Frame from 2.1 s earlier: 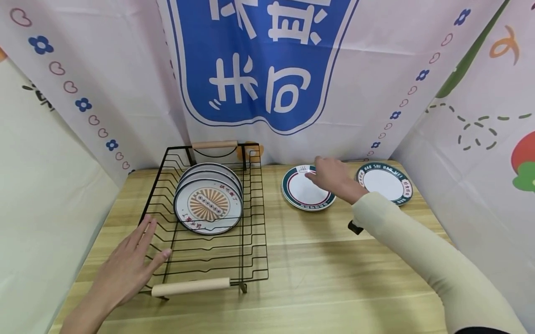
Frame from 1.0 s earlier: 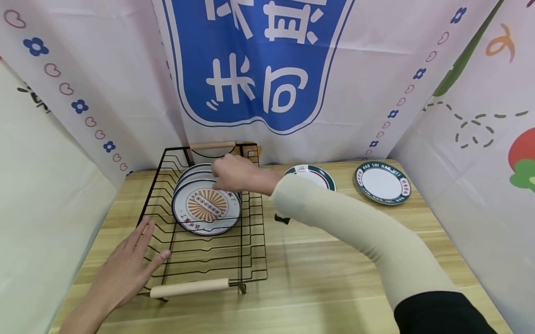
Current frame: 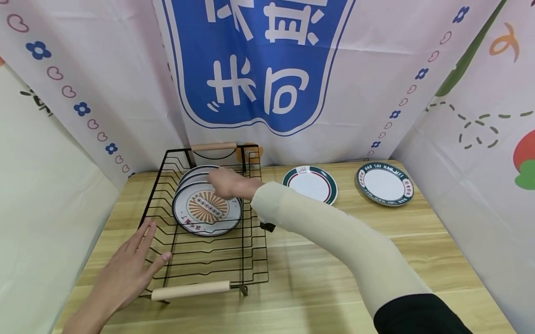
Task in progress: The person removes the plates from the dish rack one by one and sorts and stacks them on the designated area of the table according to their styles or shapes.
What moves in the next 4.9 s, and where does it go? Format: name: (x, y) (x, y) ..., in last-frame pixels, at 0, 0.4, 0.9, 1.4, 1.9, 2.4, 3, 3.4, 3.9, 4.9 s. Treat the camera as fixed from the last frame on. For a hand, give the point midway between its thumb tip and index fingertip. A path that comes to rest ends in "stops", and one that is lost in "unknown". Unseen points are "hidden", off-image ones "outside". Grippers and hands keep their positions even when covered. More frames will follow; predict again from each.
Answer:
white plate with orange sunburst: (207, 208) (205, 198) (226, 171) (279, 175) (327, 207) (330, 240) (323, 253) (314, 254) (309, 254) (308, 254)
right hand: (208, 192) (208, 183) (237, 162) (294, 172) (343, 206) (342, 234) (335, 248) (325, 250) (324, 250) (309, 217)

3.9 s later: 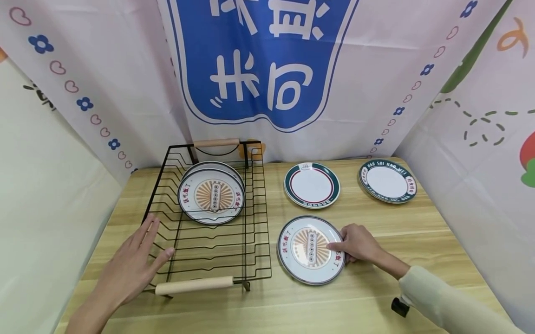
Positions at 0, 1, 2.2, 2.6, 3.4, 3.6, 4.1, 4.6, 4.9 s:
white plate with orange sunburst: (211, 197) (211, 197) (211, 197) (211, 197) (211, 195) (211, 194) (213, 181) (233, 170) (262, 168)
right hand: (327, 247) (312, 214) (221, 179) (213, 180) (213, 177) (213, 177) (219, 169) (244, 160) (275, 162)

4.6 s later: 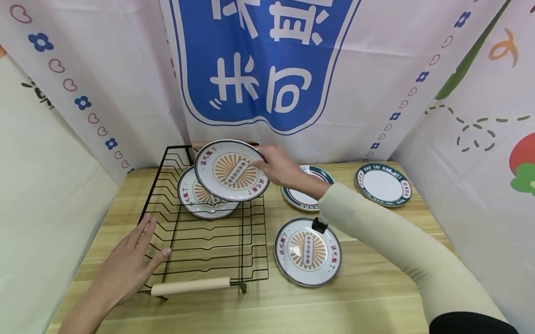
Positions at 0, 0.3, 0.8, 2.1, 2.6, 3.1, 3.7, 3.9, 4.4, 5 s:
white plate with orange sunburst: (232, 171) (260, 169) (309, 189) (330, 240) (320, 245) (309, 248) stops
right hand: (243, 162) (273, 164) (322, 184) (342, 235) (333, 240) (325, 245) (322, 225) (313, 211) (273, 182) (227, 170)

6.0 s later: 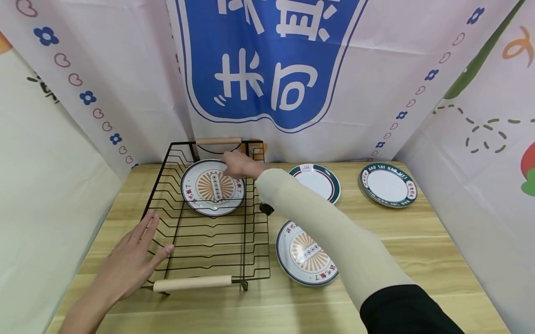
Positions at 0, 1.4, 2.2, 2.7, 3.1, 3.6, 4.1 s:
white plate with orange sunburst: (212, 187) (274, 154) (328, 195) (335, 221) (337, 227) (328, 239) (317, 245)
right hand: (214, 168) (284, 145) (337, 186) (343, 212) (345, 217) (342, 231) (333, 240)

